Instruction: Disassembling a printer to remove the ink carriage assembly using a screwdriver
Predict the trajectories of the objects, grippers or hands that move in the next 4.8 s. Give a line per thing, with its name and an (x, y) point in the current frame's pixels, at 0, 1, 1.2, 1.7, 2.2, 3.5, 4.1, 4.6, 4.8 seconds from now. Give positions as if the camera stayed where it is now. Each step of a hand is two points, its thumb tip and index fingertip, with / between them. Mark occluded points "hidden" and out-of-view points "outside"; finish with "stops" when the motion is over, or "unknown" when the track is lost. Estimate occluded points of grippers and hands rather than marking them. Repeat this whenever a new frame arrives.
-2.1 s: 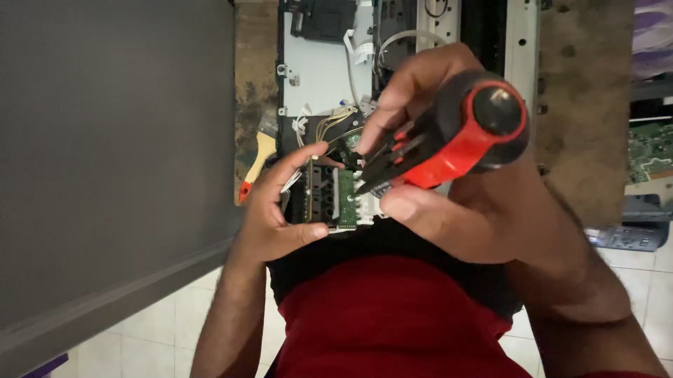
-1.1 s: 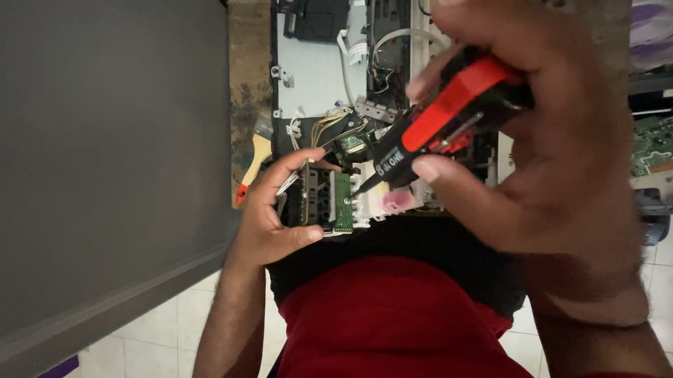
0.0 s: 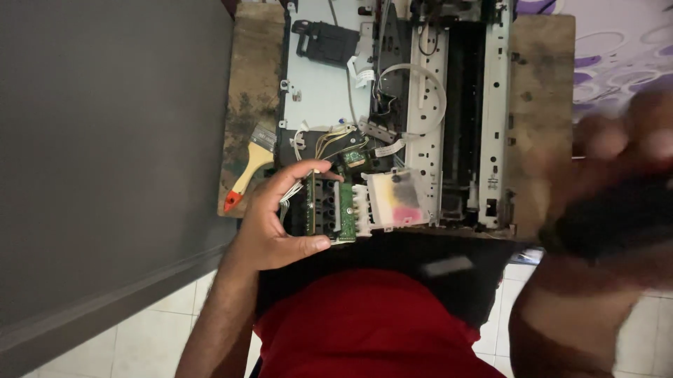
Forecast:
red and black multi-bit screwdriver: (599, 226) (390, 307) (375, 301) (367, 298) (371, 300) (501, 176) (490, 177) (485, 175) (482, 178)
ink carriage assembly with colored tabs: (342, 207) (348, 202) (348, 200) (349, 198) (349, 203) (348, 218) stops
left hand: (328, 236)/(325, 165) (340, 229)/(328, 159) (343, 227)/(329, 158) (357, 238)/(337, 171) (356, 251)/(334, 173) (364, 245)/(340, 191) (367, 249)/(342, 198) stops
right hand: outside (376, 288)/(375, 265) (375, 280)/(371, 262) (380, 277)/(371, 265) (380, 278)/(376, 273) (448, 217)/(453, 164) (436, 220)/(438, 166) (434, 216)/(437, 163) (429, 220)/(434, 166)

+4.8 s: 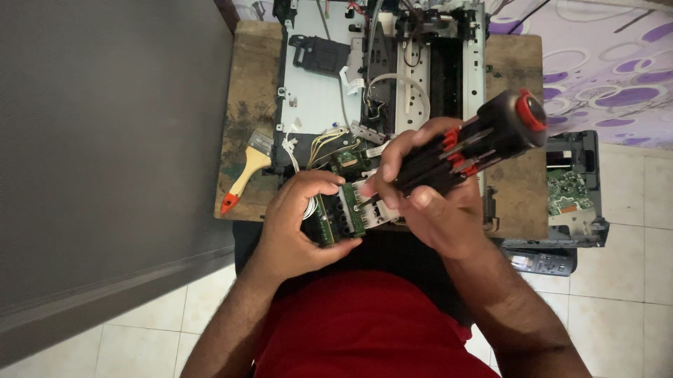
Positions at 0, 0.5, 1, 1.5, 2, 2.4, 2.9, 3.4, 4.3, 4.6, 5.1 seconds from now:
red and black multi-bit screwdriver: (459, 153) (443, 182) (439, 186) (457, 182) (457, 181) (467, 191) (469, 183) (463, 197) (467, 173) (467, 177) (466, 180)
left hand: (362, 238)/(337, 192) (363, 234)/(356, 195) (362, 236)/(348, 203) stops
right hand: (416, 191)/(418, 146) (404, 221)/(403, 170) (421, 220)/(406, 164) (465, 202)/(457, 135) (448, 229)/(511, 122) (473, 212)/(525, 114) (470, 207)/(493, 118) (457, 214)/(489, 136) (441, 187)/(526, 113) (470, 206)/(489, 138) (470, 200)/(519, 108)

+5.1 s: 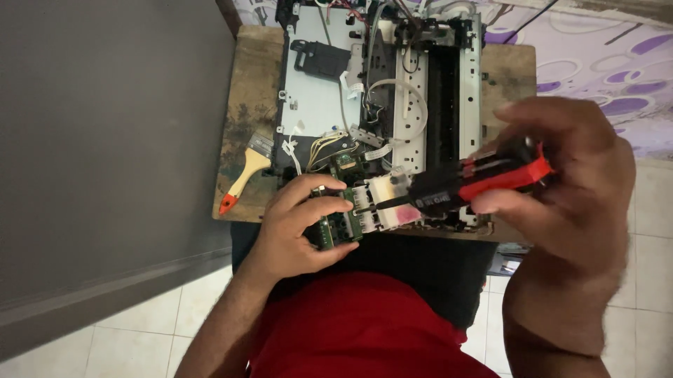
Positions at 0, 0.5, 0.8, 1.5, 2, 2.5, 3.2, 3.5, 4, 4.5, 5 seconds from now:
red and black multi-bit screwdriver: (463, 183) (464, 183) (462, 188) (456, 182) (457, 203) (453, 199) (452, 196) (478, 189) (467, 229) (191, 98) (248, 100)
left hand: (360, 239)/(349, 207) (359, 240)/(348, 208) (358, 239)/(347, 209) (359, 240)/(346, 209) (358, 241)/(347, 207) (358, 239)/(347, 208) (357, 240)/(346, 208) (350, 242)/(347, 185) (364, 290)/(340, 200) (201, 134)/(203, 113) (252, 117)/(231, 101)
right hand: (466, 202)/(513, 113) (460, 219)/(486, 116) (455, 224)/(484, 127) (450, 204)/(482, 117) (452, 235)/(540, 126) (433, 223)/(469, 169) (430, 201)/(474, 166) (480, 198)/(518, 162) (487, 241)/(501, 190) (479, 207)/(478, 134) (499, 236)/(497, 214)

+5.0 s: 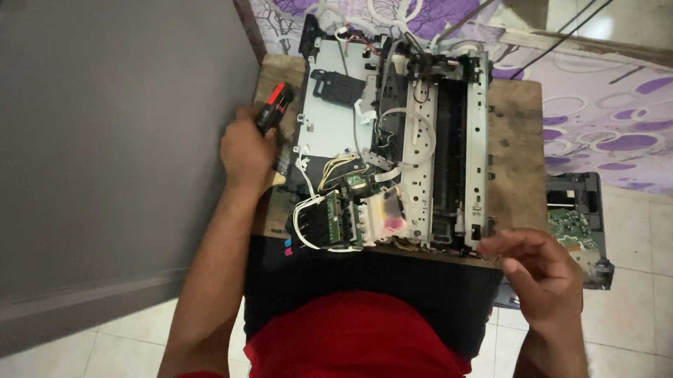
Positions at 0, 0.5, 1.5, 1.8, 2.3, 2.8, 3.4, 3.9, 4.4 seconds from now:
ink carriage assembly with colored tabs: (339, 220) (339, 220) (346, 220) (350, 199) (342, 189) (337, 188) (338, 185) (336, 184) (342, 183)
left hand: (271, 133)/(253, 118) (258, 224)/(273, 192) (331, 258)/(314, 211) (331, 235)/(294, 164) (339, 226)/(312, 180) (343, 212)/(324, 176) (343, 204)/(319, 173) stops
right hand: (504, 258)/(502, 236) (430, 260)/(448, 215) (363, 255)/(452, 182) (383, 246)/(432, 165) (381, 225)/(416, 167) (378, 230)/(411, 168) (363, 234)/(397, 172) (362, 237)/(396, 179) (373, 229)/(431, 161)

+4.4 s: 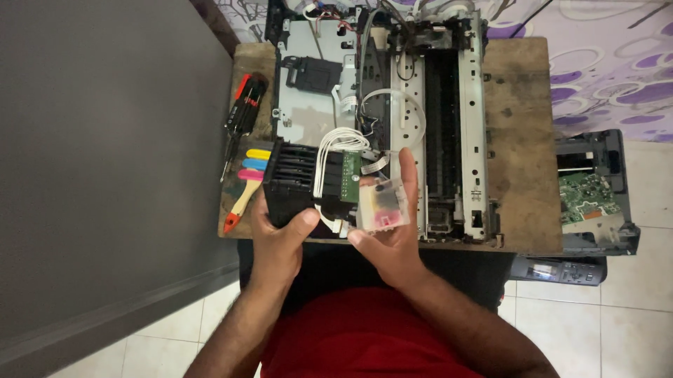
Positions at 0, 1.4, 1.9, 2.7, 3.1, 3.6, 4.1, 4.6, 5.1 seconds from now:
ink carriage assembly with colored tabs: (321, 186) (326, 182) (327, 179) (301, 173) (302, 174) (307, 177) (312, 172) (318, 172) (318, 175)
left hand: (320, 210)/(294, 179) (338, 216)/(302, 154) (333, 213)/(303, 153) (287, 187)/(279, 170) (291, 189)/(275, 166) (304, 193)/(276, 161) (304, 191)/(267, 146) (311, 200)/(281, 135) (326, 206)/(295, 132)
right hand: (355, 236)/(415, 154) (335, 240)/(367, 161) (338, 238)/(374, 164) (344, 252)/(402, 175) (354, 218)/(351, 175) (336, 220)/(353, 168) (330, 225)/(352, 167) (321, 231)/(344, 181) (318, 233)/(340, 186)

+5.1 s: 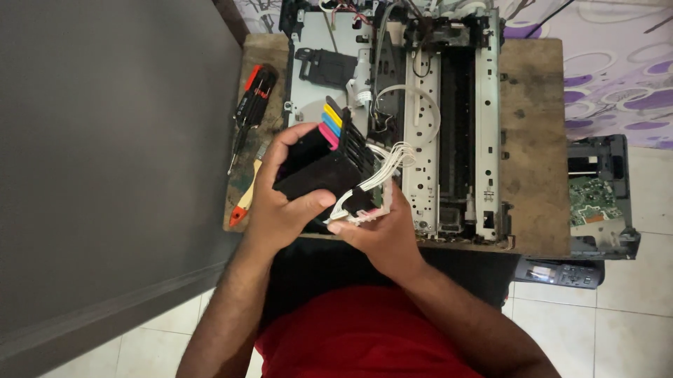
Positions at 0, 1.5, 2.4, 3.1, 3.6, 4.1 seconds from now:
left hand: (344, 203)/(313, 126) (313, 186)/(294, 144) (297, 150)/(305, 139) (312, 174)/(302, 136) (315, 180)/(309, 136) (315, 184)/(306, 128)
right hand: (330, 230)/(354, 182) (340, 221)/(352, 175) (364, 212)/(361, 177) (373, 200)/(364, 179) (373, 206)/(363, 174) (369, 240)/(365, 198)

